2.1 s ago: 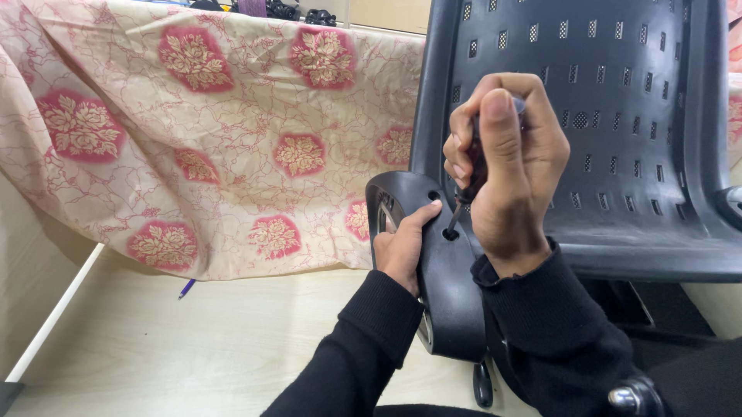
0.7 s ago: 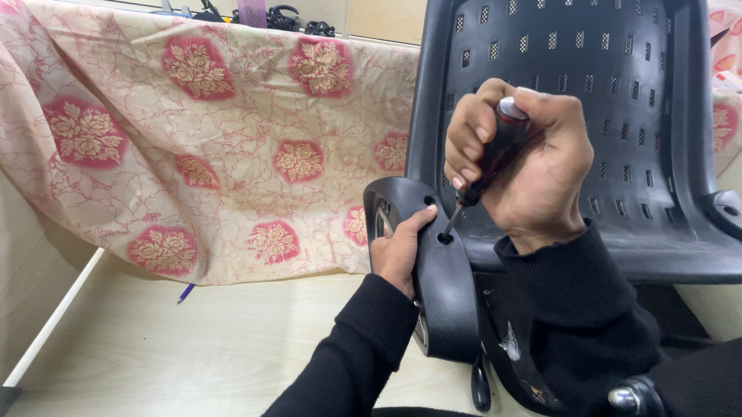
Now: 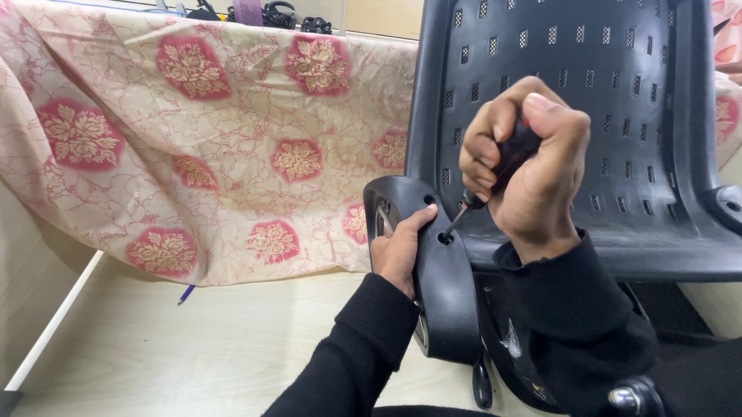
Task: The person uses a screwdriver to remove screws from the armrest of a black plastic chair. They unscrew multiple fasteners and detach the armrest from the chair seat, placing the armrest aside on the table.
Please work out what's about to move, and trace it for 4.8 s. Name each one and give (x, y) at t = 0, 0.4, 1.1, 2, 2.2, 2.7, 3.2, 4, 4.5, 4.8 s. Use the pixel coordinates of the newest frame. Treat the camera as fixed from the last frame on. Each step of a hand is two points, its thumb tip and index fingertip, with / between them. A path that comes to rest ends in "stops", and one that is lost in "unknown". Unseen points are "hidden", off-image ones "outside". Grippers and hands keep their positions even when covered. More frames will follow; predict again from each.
red and black screwdriver: (506, 160) (487, 157) (494, 157) (475, 164) (481, 162) (494, 154) (511, 166) (483, 156) (469, 165) (475, 159)
right hand: (541, 101)/(507, 142) (526, 93)/(500, 95) (533, 93)/(494, 143) (479, 159)/(467, 124) (500, 143)/(470, 112) (464, 127)/(510, 102) (519, 117)/(509, 126) (527, 108)/(484, 112) (480, 122)/(491, 111) (512, 117)/(476, 103)

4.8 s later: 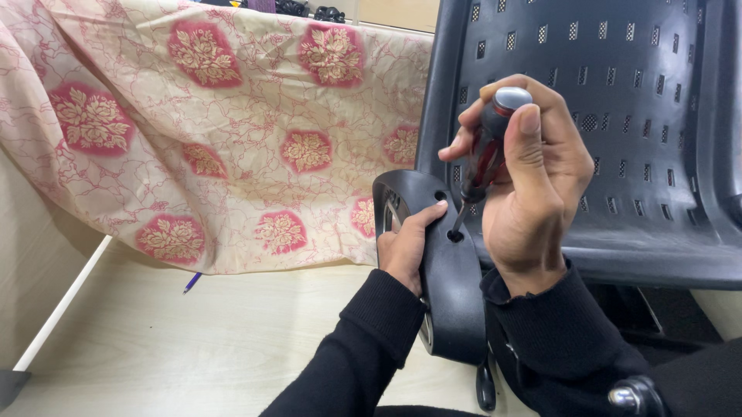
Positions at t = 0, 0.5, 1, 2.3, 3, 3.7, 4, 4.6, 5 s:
red and black screwdriver: (486, 155) (488, 152) (493, 153) (505, 147) (497, 153) (502, 163) (507, 157) (500, 156) (510, 151)
right hand: (528, 110)/(488, 95) (530, 91)/(510, 106) (554, 91)/(490, 119) (555, 83)/(511, 98) (516, 98)/(492, 143) (540, 95)/(507, 113) (542, 96)/(504, 141) (536, 94)/(507, 114) (528, 95)/(501, 138)

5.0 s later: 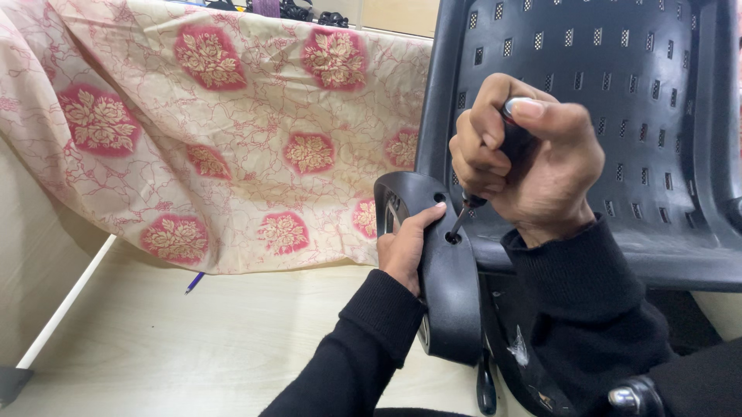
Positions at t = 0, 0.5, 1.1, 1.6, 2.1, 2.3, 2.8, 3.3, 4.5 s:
red and black screwdriver: (509, 153) (503, 164) (499, 152) (496, 161) (504, 159) (501, 160) (498, 154) (520, 159) (495, 159)
right hand: (527, 98)/(500, 140) (544, 89)/(506, 122) (536, 99)/(496, 127) (526, 106)/(479, 146) (543, 90)/(509, 99) (554, 99)/(501, 118) (543, 98)/(493, 124) (573, 99)/(510, 142) (518, 110)/(480, 167)

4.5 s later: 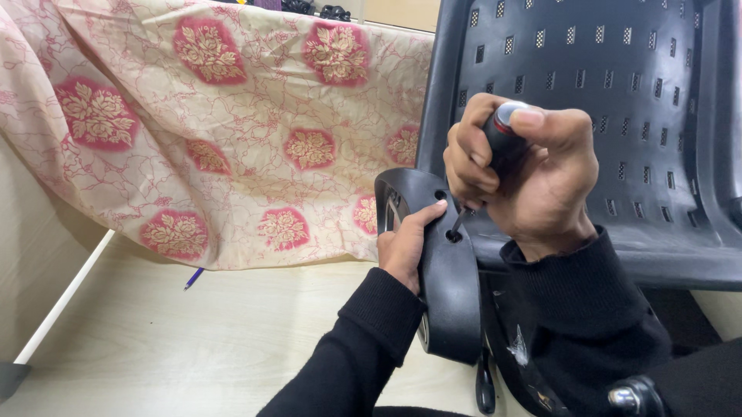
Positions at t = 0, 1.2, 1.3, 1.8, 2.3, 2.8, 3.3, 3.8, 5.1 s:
red and black screwdriver: (499, 155) (491, 157) (494, 158) (493, 158) (488, 146) (514, 147) (500, 153) (488, 151) (508, 158)
right hand: (523, 105)/(483, 164) (538, 80)/(489, 105) (546, 80)/(493, 107) (490, 101)/(482, 168) (531, 70)/(482, 107) (533, 70)/(508, 143) (532, 91)/(484, 135) (507, 85)/(477, 106) (560, 105)/(519, 116)

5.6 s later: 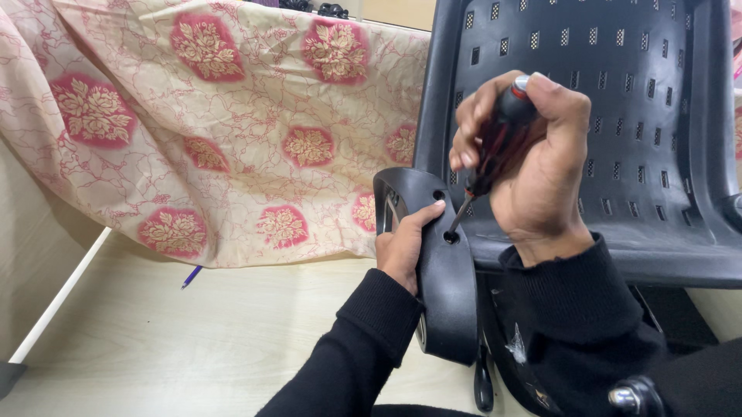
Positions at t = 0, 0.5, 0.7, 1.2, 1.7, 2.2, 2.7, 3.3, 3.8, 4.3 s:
red and black screwdriver: (499, 141) (501, 144) (498, 147) (477, 164) (486, 170) (485, 144) (503, 149) (494, 143) (482, 143) (533, 155)
right hand: (546, 88)/(484, 122) (555, 86)/(499, 101) (541, 76)/(488, 133) (493, 103)/(474, 104) (516, 107)/(498, 118) (503, 88)/(468, 118) (493, 111)/(498, 99) (488, 167)/(497, 164) (465, 135)/(479, 90) (519, 95)/(508, 148)

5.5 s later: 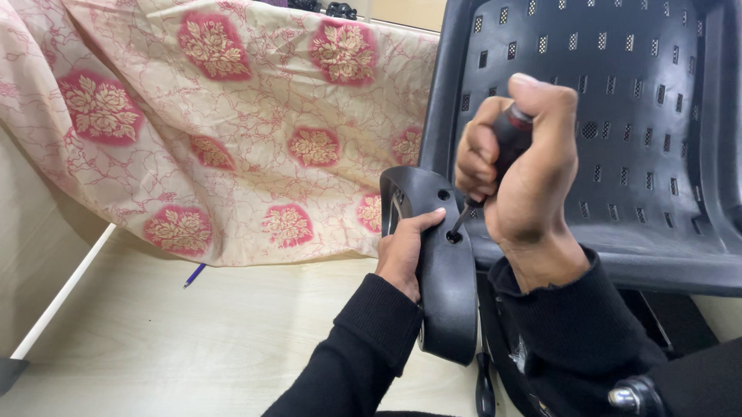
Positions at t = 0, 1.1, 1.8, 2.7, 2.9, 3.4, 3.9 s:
red and black screwdriver: (503, 151) (480, 164) (507, 149) (480, 163) (500, 154) (502, 148) (515, 154)
right hand: (524, 81)/(495, 155) (489, 102)/(476, 182) (571, 90)/(507, 116) (507, 113)/(469, 119) (545, 97)/(491, 130) (548, 94)/(487, 156) (570, 99)/(508, 135)

